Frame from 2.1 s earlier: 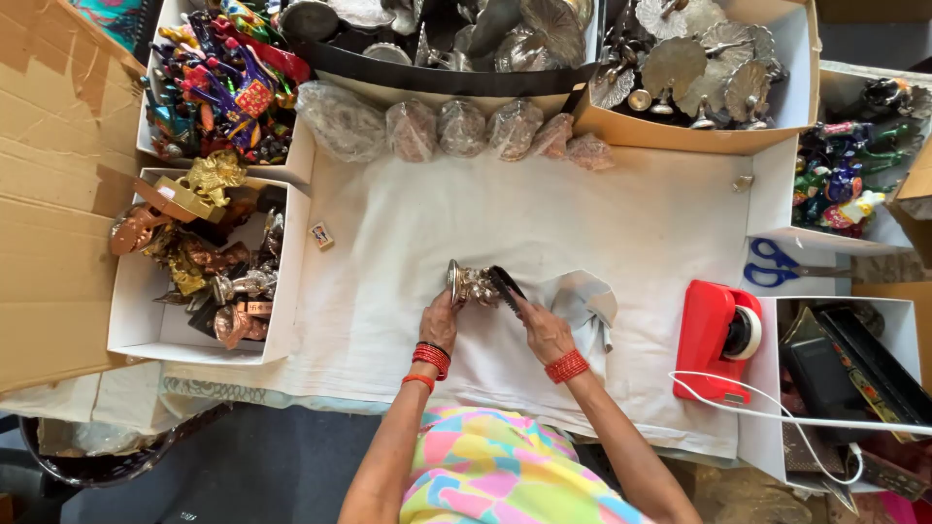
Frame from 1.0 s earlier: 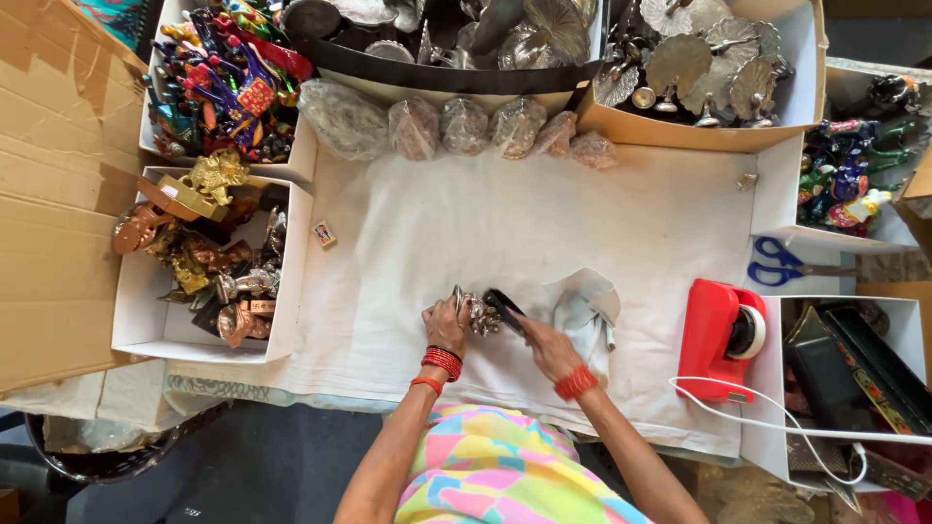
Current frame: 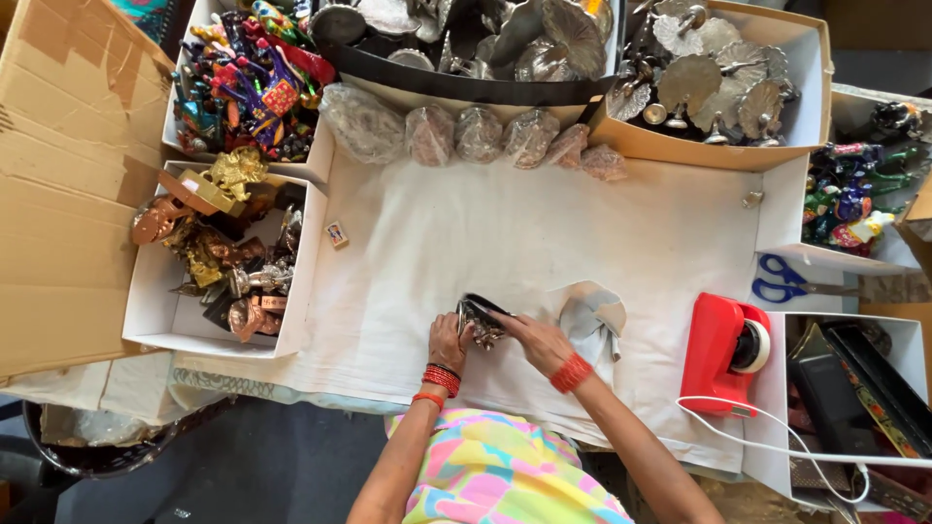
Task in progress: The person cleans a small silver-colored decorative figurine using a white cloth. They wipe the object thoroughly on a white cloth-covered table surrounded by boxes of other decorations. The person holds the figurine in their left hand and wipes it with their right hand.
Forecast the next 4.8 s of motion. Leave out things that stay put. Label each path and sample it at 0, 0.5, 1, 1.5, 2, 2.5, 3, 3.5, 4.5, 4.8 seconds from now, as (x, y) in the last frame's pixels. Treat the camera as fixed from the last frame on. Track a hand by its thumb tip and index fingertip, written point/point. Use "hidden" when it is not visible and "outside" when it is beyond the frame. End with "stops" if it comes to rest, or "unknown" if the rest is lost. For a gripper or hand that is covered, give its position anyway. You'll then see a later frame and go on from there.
small silver figurine: (482, 329) (477, 325) (481, 312) (493, 315) (494, 317) (497, 300) (500, 308) (498, 302) (499, 308) (498, 310)
black brush: (485, 310) (473, 298) (482, 300) (486, 328) (485, 311) (561, 313) (641, 279) stops
white wiping cloth: (591, 325) (591, 325) (591, 325) (591, 325) (591, 325) (591, 325) (598, 336) (565, 289) (494, 304) (504, 276)
left hand: (473, 322)/(463, 323) (472, 320)/(461, 321) (475, 317)/(467, 316) (473, 313)/(467, 311) (472, 310)/(467, 315) (474, 288)/(472, 309) (478, 294)/(486, 312) (482, 313)/(456, 307) (507, 337)/(476, 309) (511, 339)/(479, 302)
right hand: (523, 333)/(494, 310) (496, 322)/(481, 298) (481, 323)/(486, 309) (486, 366)/(491, 332) (491, 337)/(489, 306) (568, 348)/(575, 312) (612, 322)/(657, 309) (553, 324)/(561, 293) (519, 328)/(509, 303) (527, 291)/(515, 271)

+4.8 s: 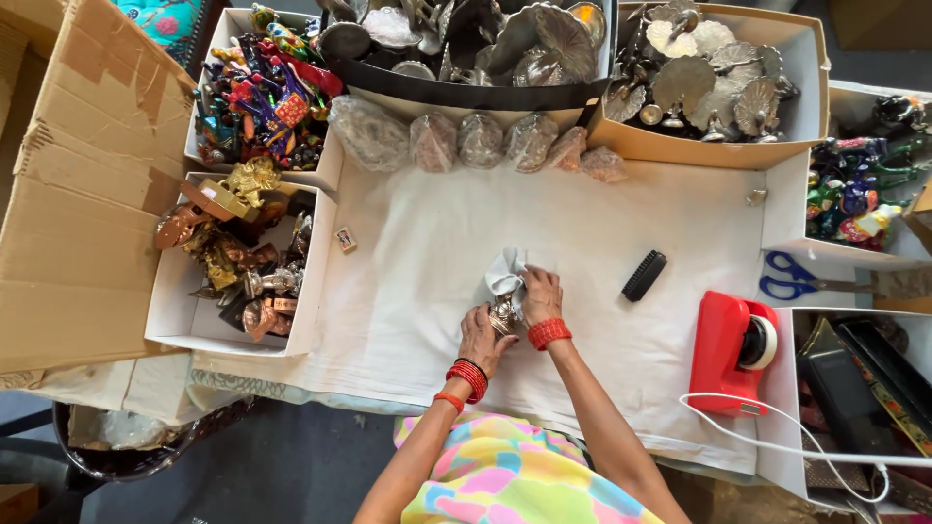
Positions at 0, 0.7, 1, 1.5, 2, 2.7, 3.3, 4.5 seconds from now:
white wiping cloth: (507, 272) (512, 274) (478, 311) (469, 315) (480, 311) (538, 324) (488, 287) (521, 309)
left hand: (516, 337)/(484, 302) (518, 341)/(478, 298) (500, 342)/(494, 321) (509, 334)/(500, 327) (509, 331)/(502, 321) (518, 330)/(502, 312) (510, 324)/(503, 312) (485, 295)/(511, 302)
right hand: (532, 290)/(520, 272) (542, 297)/(527, 279) (513, 330)/(490, 310) (482, 308)/(483, 312) (495, 314)/(494, 314) (569, 337)/(550, 323) (515, 291)/(507, 288) (527, 325)/(523, 303)

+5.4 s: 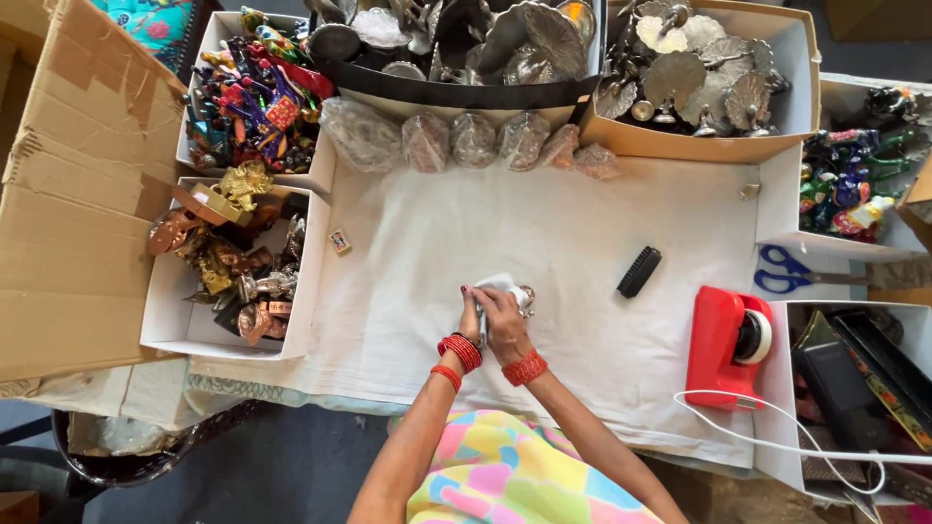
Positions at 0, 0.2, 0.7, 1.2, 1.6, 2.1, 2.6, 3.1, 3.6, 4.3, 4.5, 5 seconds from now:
small silver figurine: (510, 301) (509, 302) (507, 300) (494, 314) (503, 312) (510, 306) (493, 310) (487, 307) (506, 302) (504, 296) (508, 298) (517, 309)
white wiping cloth: (497, 290) (491, 288) (520, 350) (492, 277) (510, 306) (572, 308) (509, 306) (509, 302) (491, 383) (491, 335) (491, 325) (499, 324)
left hand: (462, 286)/(495, 290) (453, 288)/(492, 287) (485, 292)/(496, 299) (473, 298)/(493, 310) (474, 296)/(489, 305) (504, 312)/(507, 319) (499, 321)/(497, 312) (496, 314)/(491, 304) (490, 302)/(489, 302) (481, 294)/(479, 299) (486, 288)/(489, 310) (494, 279)/(494, 307)
right hand: (489, 314)/(476, 288) (487, 316)/(475, 289) (525, 357)/(525, 344) (512, 296)/(506, 280) (523, 355)/(513, 342) (598, 313)/(604, 314) (534, 317)/(524, 304) (530, 319)/(520, 298) (501, 374)/(498, 381) (497, 361)/(494, 330) (507, 347)/(500, 312) (514, 357)/(502, 328)

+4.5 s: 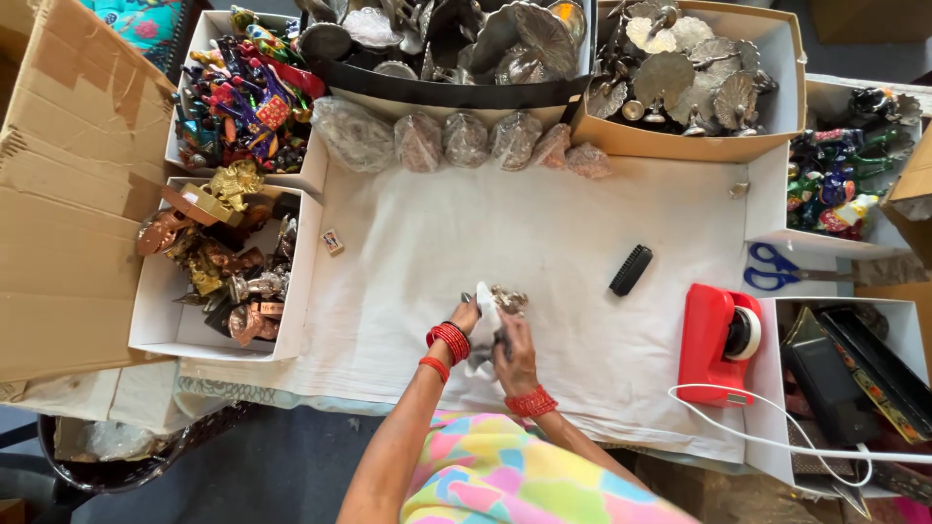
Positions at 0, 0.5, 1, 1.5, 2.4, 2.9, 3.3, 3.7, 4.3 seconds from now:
small silver figurine: (501, 300) (510, 310) (511, 265) (513, 259) (505, 290) (500, 288) (514, 298) (497, 286) (498, 289)
white wiping cloth: (485, 326) (493, 324) (493, 277) (528, 312) (490, 282) (495, 300) (510, 289) stops
left hand: (480, 290)/(482, 312) (488, 281)/(487, 309) (482, 287)/(486, 278) (499, 286)/(495, 271) (486, 291)/(486, 285) (485, 292)/(491, 294) stops
right hand: (501, 347)/(494, 313) (507, 357)/(496, 329) (510, 284)/(505, 255) (555, 307)/(538, 292) (496, 279)/(492, 267) (496, 280)/(493, 272) (500, 326)/(495, 303) (520, 272)/(520, 263) (529, 282)/(531, 273)

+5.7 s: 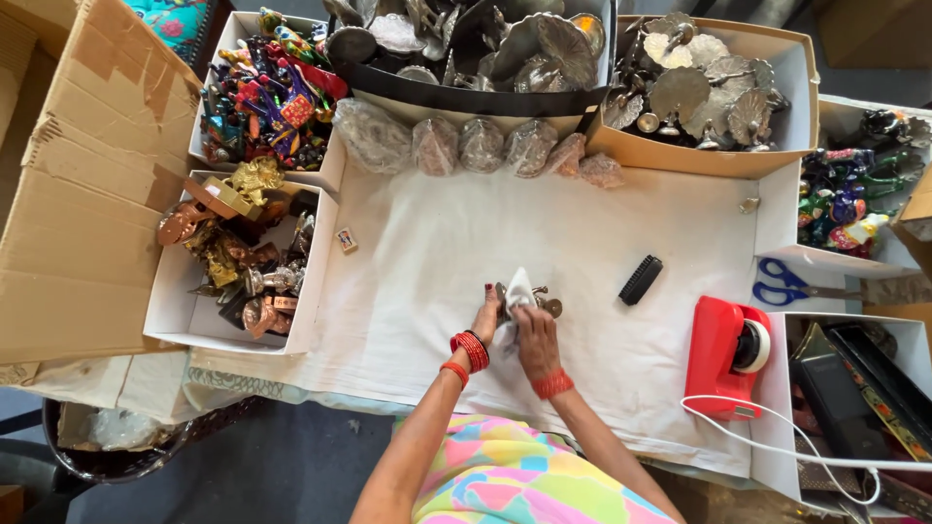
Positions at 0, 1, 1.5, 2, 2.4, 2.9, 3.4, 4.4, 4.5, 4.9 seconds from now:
small silver figurine: (527, 303) (526, 303) (527, 305) (510, 295) (526, 303) (522, 304) stops
white wiping cloth: (515, 303) (503, 295) (530, 311) (519, 288) (528, 298) (516, 283) (543, 302) (543, 343) (538, 321) (514, 286)
left hand: (486, 285)/(511, 294) (485, 288)/(499, 300) (507, 295)/(515, 309) (507, 300)/(511, 312) (506, 301)/(514, 308) (499, 305)/(506, 313) (510, 305)/(515, 312) (506, 287)/(510, 299) (507, 292)/(508, 302) (509, 294)/(511, 301)
right hand: (524, 330)/(514, 308) (507, 281)/(506, 266) (528, 345)/(522, 327) (532, 290)/(519, 269) (526, 339)/(520, 309) (518, 296)/(512, 275) (554, 318)/(556, 280) (561, 372)/(555, 345) (543, 348)/(546, 322) (527, 289)/(525, 282)

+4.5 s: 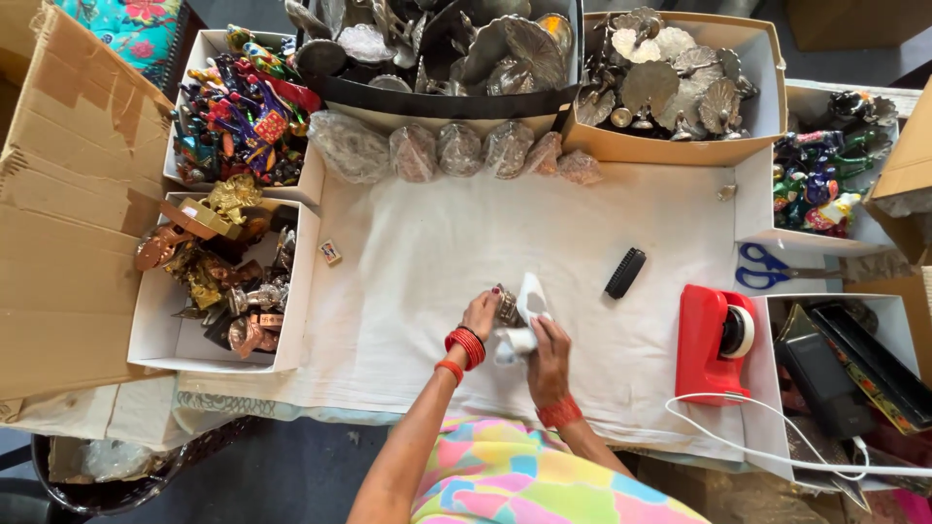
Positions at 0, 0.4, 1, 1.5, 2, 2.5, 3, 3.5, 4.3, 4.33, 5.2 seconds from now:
small silver figurine: (507, 304) (505, 300) (519, 299) (522, 300) (521, 290) (506, 293) (521, 301) (508, 304) stops
white wiping cloth: (524, 320) (500, 287) (513, 285) (520, 287) (544, 302) (542, 284) (532, 305) (531, 293) stops
left hand: (495, 293)/(497, 303) (497, 295)/(499, 302) (496, 288)/(501, 297) (498, 286)/(506, 297) (488, 273)/(500, 288) (486, 281)/(495, 295) (501, 282)/(508, 310) (500, 289)/(508, 301) (489, 280)/(506, 310) stops
right hand: (531, 347)/(532, 320) (514, 289)/(512, 282) (508, 298)/(510, 276) (508, 324)/(507, 297) (500, 283)/(498, 268) (502, 282)/(497, 270) (528, 350)/(516, 327) (533, 327)/(527, 299) (517, 334)/(509, 305) (517, 330)/(509, 301) (509, 329)/(503, 301)

